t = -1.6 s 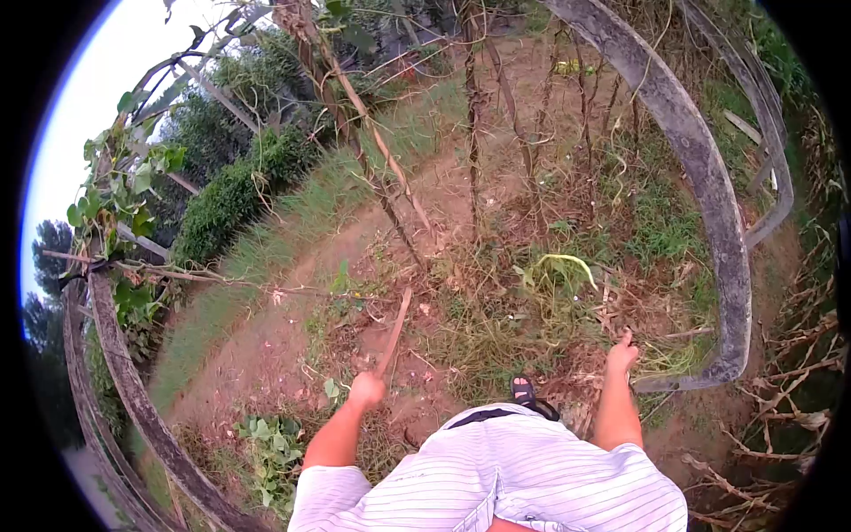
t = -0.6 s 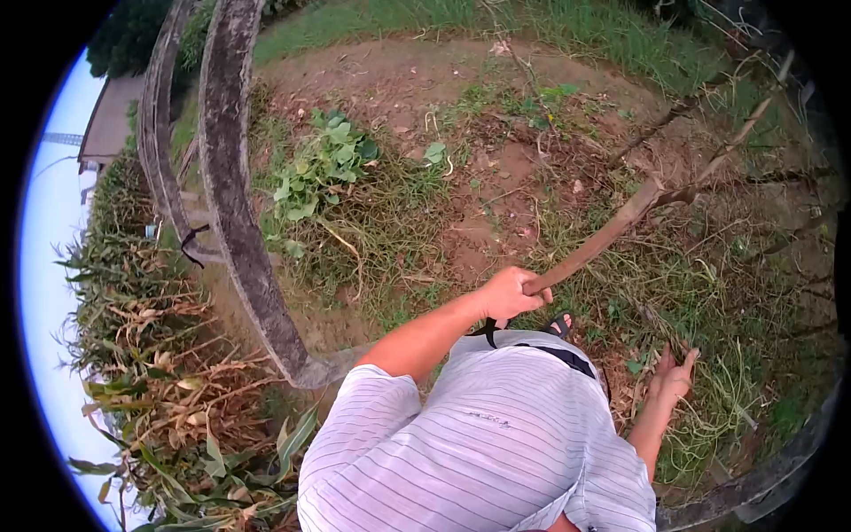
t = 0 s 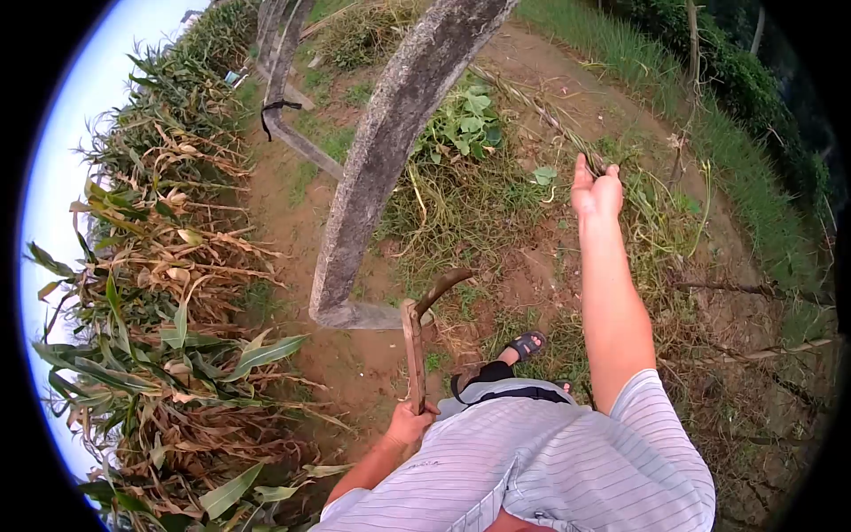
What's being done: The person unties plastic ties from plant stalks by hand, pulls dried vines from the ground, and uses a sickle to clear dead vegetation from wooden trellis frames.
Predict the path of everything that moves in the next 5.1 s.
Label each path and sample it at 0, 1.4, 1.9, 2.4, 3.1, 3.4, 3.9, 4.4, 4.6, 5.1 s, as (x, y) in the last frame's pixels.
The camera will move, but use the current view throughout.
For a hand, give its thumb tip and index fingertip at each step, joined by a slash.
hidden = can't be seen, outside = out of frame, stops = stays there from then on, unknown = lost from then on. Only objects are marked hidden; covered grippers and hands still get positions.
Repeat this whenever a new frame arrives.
wooden-handled sickle: (415, 356) (543, 327) (539, 330) (529, 284) (517, 291) (502, 368) (470, 416) (455, 402) (452, 390) (447, 368)
thin dried stalk with pink ties: hidden hidden hidden hidden hidden hidden (612, 327) (589, 338) (606, 314) (573, 211)
left hand: (432, 417)/(437, 415) (520, 367)/(519, 366) (531, 373)/(529, 367) (522, 313)/(519, 313) (514, 320)/(512, 320) (507, 410)/(508, 410) (480, 451)/(480, 450) (462, 429)/(460, 427) (457, 421)/(456, 419) (449, 406)/(449, 405)
right hand: (612, 166)/(606, 159) (601, 457)/(596, 456) (644, 447)/(641, 445) (668, 388)/(667, 389) (662, 352)/(662, 354) (650, 345)/(654, 341) (621, 327)/(623, 314) (605, 366)/(608, 371) (606, 344)/(606, 351) (582, 263)/(581, 272)

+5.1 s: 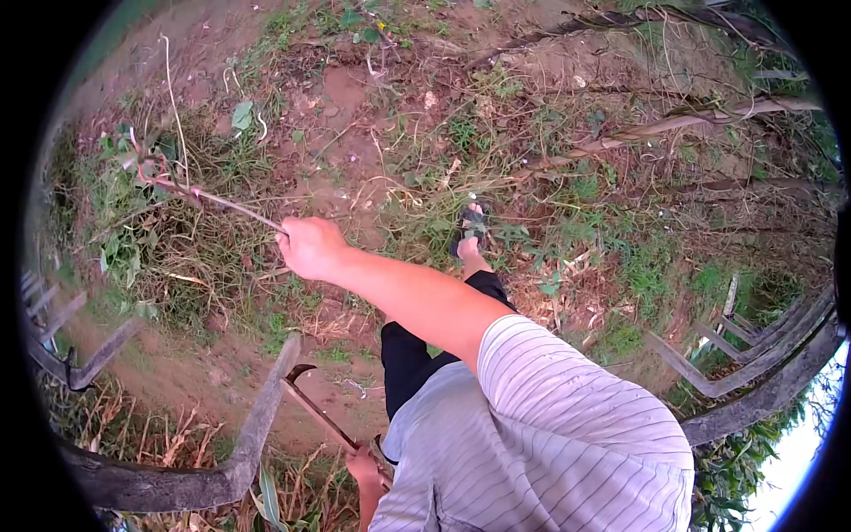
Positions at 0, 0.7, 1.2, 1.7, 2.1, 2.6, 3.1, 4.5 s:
wooden-handled sickle: (327, 423) (358, 402) (439, 433) (446, 439) (299, 371) (403, 186) (758, 264) (790, 288)
thin dried stalk with pink ties: (213, 198) hidden hidden hidden (99, 227) hidden hidden hidden
pale bamboo pole: (665, 126) (665, 126) (718, 156) (759, 104) (748, 140) (778, 281) (812, 308) (709, 467)
left hand: (366, 446)/(365, 446) (390, 425)/(389, 425) (484, 438)/(484, 437) (488, 441)/(490, 442) (343, 407)/(337, 402) (407, 301)/(397, 285) (726, 339)/(724, 295) unknown
right hand: (281, 238)/(294, 241) (552, 161)/(552, 149) (555, 190)/(550, 187) (627, 137)/(624, 132) (666, 161)/(662, 151) (634, 289)/(635, 286) (566, 315)/(566, 296) (504, 426)/(502, 425)

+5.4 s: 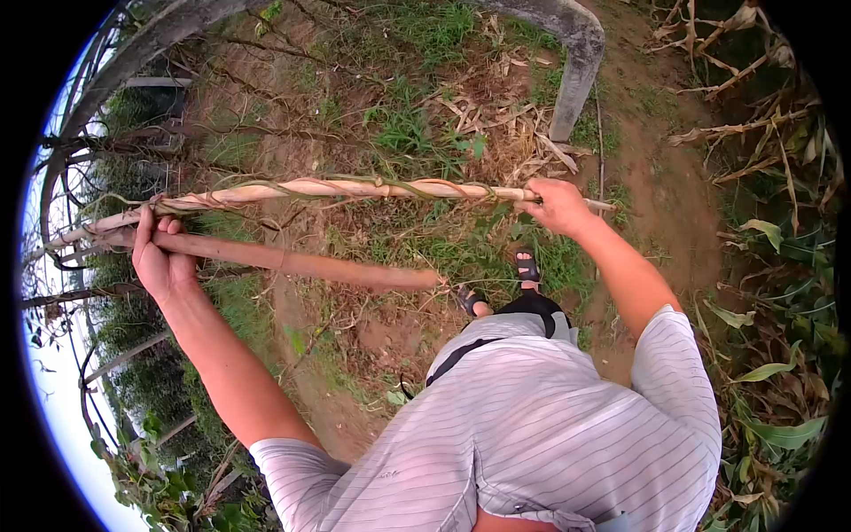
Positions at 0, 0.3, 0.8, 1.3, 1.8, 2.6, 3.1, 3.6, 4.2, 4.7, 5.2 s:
wooden-handled sickle: (246, 254) (278, 242) (227, 346) (273, 284) (286, 237) (171, 293) (164, 299) (182, 274) (136, 297) (123, 277) (124, 260)
pale bamboo pole: (312, 189) (300, 195) (258, 198) (244, 242) (288, 195) (255, 218) (263, 246) (242, 236) (183, 274) (236, 242) (238, 233)
left hand: (146, 212)/(147, 206) (208, 206)/(211, 196) (244, 324)/(251, 323) (311, 274)/(322, 270) (338, 209)/(327, 202) (170, 245)/(182, 252) (142, 275)/(154, 276) (187, 239)/(193, 237) (127, 275)/(134, 271) (110, 261)/(120, 261) (111, 242)/(120, 242)
right hand: (523, 206)/(531, 194) (442, 202)/(434, 195) (341, 192)/(341, 182) (277, 250)/(276, 238) (464, 209)/(464, 174) (590, 220)/(606, 221) (643, 267)/(654, 268) (524, 267)/(521, 247) (478, 276)/(503, 292) (623, 299)/(631, 295) (599, 293)/(611, 291)

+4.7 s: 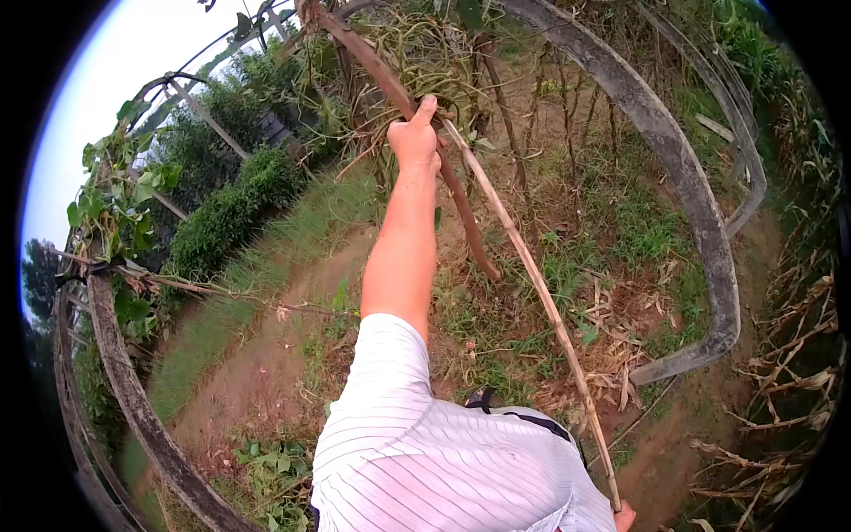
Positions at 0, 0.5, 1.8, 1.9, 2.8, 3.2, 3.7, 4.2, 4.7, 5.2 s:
wooden-handled sickle: (415, 120) (444, 120) (424, 107) (418, 108) (400, 209) (391, 200) (315, 122) (335, 133) (439, 263) (455, 302)
pale bamboo pole: (519, 242) (533, 245) (537, 262) (533, 261) (517, 281) (512, 290) (486, 302) (626, 314) (792, 444) (796, 455)
left hand: (429, 99)/(428, 110) (459, 99)/(461, 110) (432, 82)/(436, 94) (427, 85)/(432, 98) (378, 222)/(380, 212) (371, 196)/(383, 192) (303, 123)/(303, 122) (331, 144)/(331, 144) (426, 296)/(433, 293) unknown
right hand: (609, 500)/(615, 502) (608, 484)/(617, 487) (599, 485)/(602, 494) (597, 482)/(600, 492) (613, 448)/(610, 456) (607, 455)/(610, 463) (601, 508)/(601, 507) outside (740, 499)/(732, 509) unknown

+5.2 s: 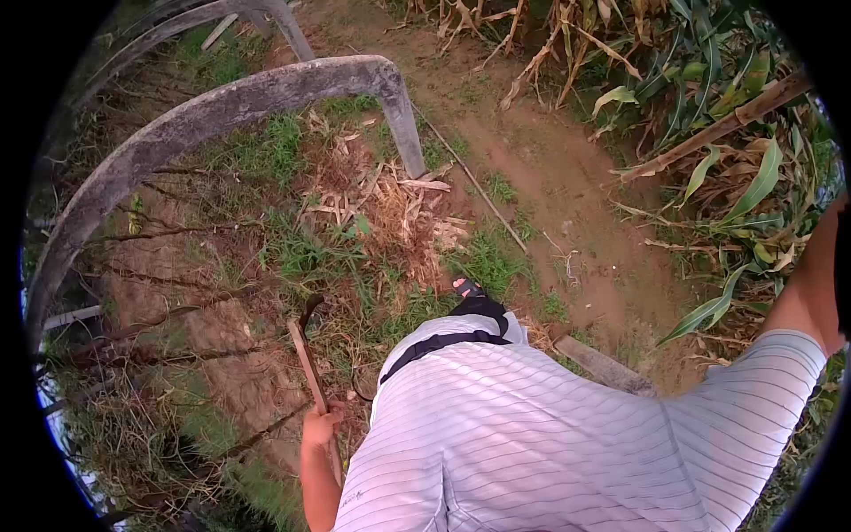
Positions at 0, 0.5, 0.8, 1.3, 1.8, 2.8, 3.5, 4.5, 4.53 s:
wooden-handled sickle: (297, 425) (333, 407) (355, 396) (397, 429) (391, 432) (382, 492) (437, 501) (417, 473) (419, 475)
pale bamboo pole: outside outside outside (435, 26) (446, 183) stops
dark wooden pole: (219, 459) (219, 459) (219, 459) (219, 459) (219, 459) (219, 459) (219, 519) (219, 464) (220, 465)

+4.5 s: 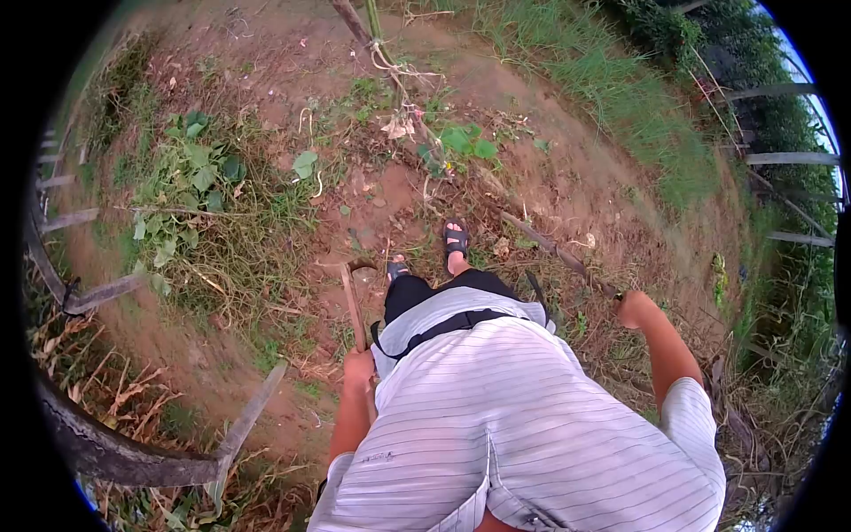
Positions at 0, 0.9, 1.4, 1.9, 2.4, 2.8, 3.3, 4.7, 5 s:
wooden-handled sickle: (358, 330) (341, 370) (515, 390) (531, 453) (532, 490) outside outside outside outside
dark wooden pole: (645, 317) (621, 457) (609, 476) (584, 481) (564, 499) outside outside outside outside
left hand: (372, 351)/(373, 352) (362, 392)/(362, 384) (494, 418)/(504, 380) (502, 477)/(539, 439) (509, 502)/(526, 487) outside outside outside outside
right hand: (614, 304)/(625, 309) (549, 400)/(551, 392) (567, 450)/(571, 450) (545, 473)/(543, 475) outside (398, 523)/(412, 524) (412, 526)/(416, 525) outside outside

